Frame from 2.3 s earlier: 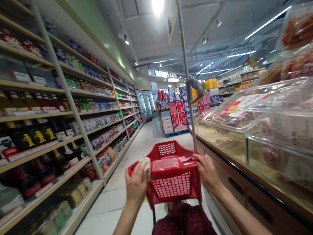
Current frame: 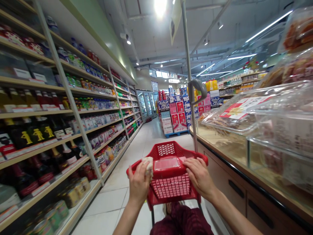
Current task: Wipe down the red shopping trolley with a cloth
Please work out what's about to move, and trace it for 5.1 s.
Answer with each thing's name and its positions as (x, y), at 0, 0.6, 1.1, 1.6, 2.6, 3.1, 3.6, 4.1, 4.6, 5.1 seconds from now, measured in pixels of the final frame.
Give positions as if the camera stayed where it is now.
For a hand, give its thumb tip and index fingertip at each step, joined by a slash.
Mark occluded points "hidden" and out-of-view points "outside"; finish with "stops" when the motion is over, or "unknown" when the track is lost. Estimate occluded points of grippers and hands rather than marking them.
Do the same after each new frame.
crumpled white cloth: (148, 166) (165, 163) (177, 161) (181, 161) (190, 157) (193, 154) (185, 156) (176, 158) (171, 159) (179, 157)
left hand: (151, 170)/(152, 162) (164, 167)/(167, 160) (173, 166)/(177, 158) (182, 173)/(180, 155) (162, 177)/(160, 162) (164, 176)/(161, 162) stops
right hand: (188, 169)/(182, 164) (189, 169)/(183, 164) (189, 169)/(185, 158) (187, 166)/(183, 154) (190, 159)/(185, 157) (191, 156)/(187, 155) (187, 159)/(182, 157) (181, 163)/(176, 161) (178, 166)/(174, 163) (183, 163)/(178, 160)

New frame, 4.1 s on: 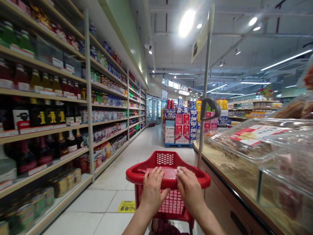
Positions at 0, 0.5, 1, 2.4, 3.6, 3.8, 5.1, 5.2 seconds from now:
crumpled white cloth: (179, 171) (174, 170) (182, 171) (194, 168) (191, 170) (181, 167) (177, 168) (173, 166)
right hand: (184, 178)/(179, 174) (181, 180)/(176, 175) (185, 178)/(181, 174) (192, 173)/(187, 169) (190, 177)/(185, 171) (181, 177)/(175, 170) (180, 175)/(175, 167) (178, 176)/(172, 168)

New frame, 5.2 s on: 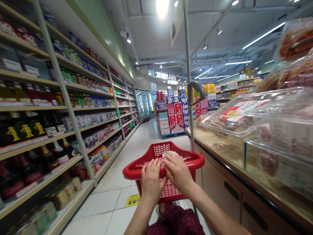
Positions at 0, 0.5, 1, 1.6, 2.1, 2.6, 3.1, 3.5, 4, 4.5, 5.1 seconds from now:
crumpled white cloth: (167, 155) (175, 153) (180, 156) (176, 157) (180, 154) (174, 154) (180, 156) (175, 154) (177, 161) (188, 154) (173, 161)
right hand: (172, 164)/(166, 158) (177, 163)/(172, 158) (184, 162)/(178, 155) (180, 162)/(174, 156) (178, 163)/(172, 158) (177, 165)/(170, 158) (185, 163)/(178, 157) (181, 165)/(174, 158) (181, 159)/(176, 153) (186, 159)/(182, 157) (178, 164)/(173, 161)

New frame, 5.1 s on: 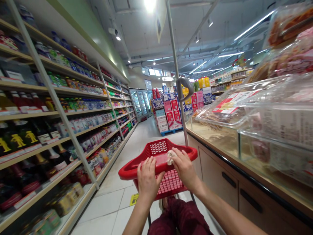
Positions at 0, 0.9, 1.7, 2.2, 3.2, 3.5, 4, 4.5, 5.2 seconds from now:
red shopping trolley: (160, 168) (157, 169) (152, 156) (152, 147) (151, 160) (152, 162) stops
crumpled white cloth: (171, 157) (175, 153) (153, 150) (156, 141) (174, 145) (167, 152) (175, 145) (190, 134) (183, 165)
left hand: (161, 171)/(156, 160) (159, 170)/(155, 159) (149, 161)/(148, 152) (151, 154)/(149, 151) (160, 159)/(159, 157) (158, 168)/(158, 163) (159, 170)/(160, 163) (159, 173)/(160, 161) (161, 173)/(161, 162)
right hand: (175, 161)/(170, 157) (179, 156)/(174, 154) (159, 150)/(154, 150) (157, 142)/(153, 142) (178, 146)/(174, 145) (174, 149)/(169, 148) (180, 145)/(176, 144) (189, 142)/(185, 139) (187, 162)/(182, 160)

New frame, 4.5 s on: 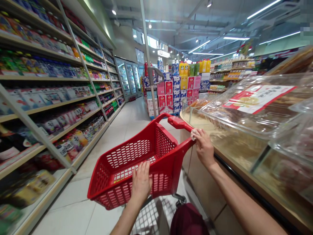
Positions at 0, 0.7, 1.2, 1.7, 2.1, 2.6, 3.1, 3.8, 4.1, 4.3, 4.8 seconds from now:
red shopping trolley: (140, 164) (141, 165) (141, 164) (141, 162) (143, 161) (147, 164) (146, 161) (145, 158) (144, 160) stops
crumpled white cloth: (194, 134) (179, 171) (178, 157) (162, 160) (133, 180) (116, 209) (133, 191) (155, 180) (163, 172) (167, 153) (173, 167)
left hand: (147, 177)/(149, 162) (149, 178)/(150, 163) (148, 178)/(148, 163) (139, 186)/(139, 169) (110, 199)/(115, 179) (83, 218)/(92, 189) (108, 201)/(116, 180) (131, 189)/(136, 170) (138, 185)/(143, 167) (143, 179)/(146, 161) (146, 177)/(148, 160)
right hand: (191, 144)/(186, 139) (184, 168)/(179, 164) (181, 165)/(176, 164) (167, 173)/(161, 172) (139, 191)/(134, 190) (108, 219)/(106, 216) (133, 197)/(129, 195) (156, 183)/(152, 181) (163, 176)/(159, 175) (170, 168)/(165, 167) (174, 168)/(169, 168)

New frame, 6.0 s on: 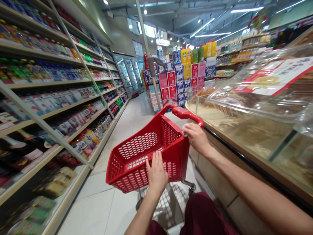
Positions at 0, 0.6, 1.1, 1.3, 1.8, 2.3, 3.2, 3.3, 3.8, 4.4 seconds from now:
red shopping trolley: (152, 151) (154, 152) (157, 149) (157, 149) (159, 148) (160, 147) (162, 146) (161, 146) (159, 146) (155, 146)
crumpled white cloth: (186, 131) (177, 139) (182, 132) (166, 150) (162, 152) (152, 163) (165, 150) (164, 151) (159, 156) (175, 132)
left hand: (162, 171)/(160, 153) (158, 175)/(156, 157) (153, 177)/(152, 160) (153, 178)/(151, 161) (145, 182)/(143, 166) (140, 188)/(137, 171) (143, 187)/(140, 169) (147, 184)/(144, 167) (151, 177)/(148, 161) (151, 173)/(148, 157)
right hand: (185, 133)/(180, 133) (183, 140)/(177, 139) (180, 139)/(175, 137) (171, 149)/(167, 147) (162, 155)/(158, 150) (158, 161)/(153, 158) (163, 158)/(158, 154) (164, 158)/(159, 153) (165, 159)/(159, 155) (177, 136)/(173, 132)

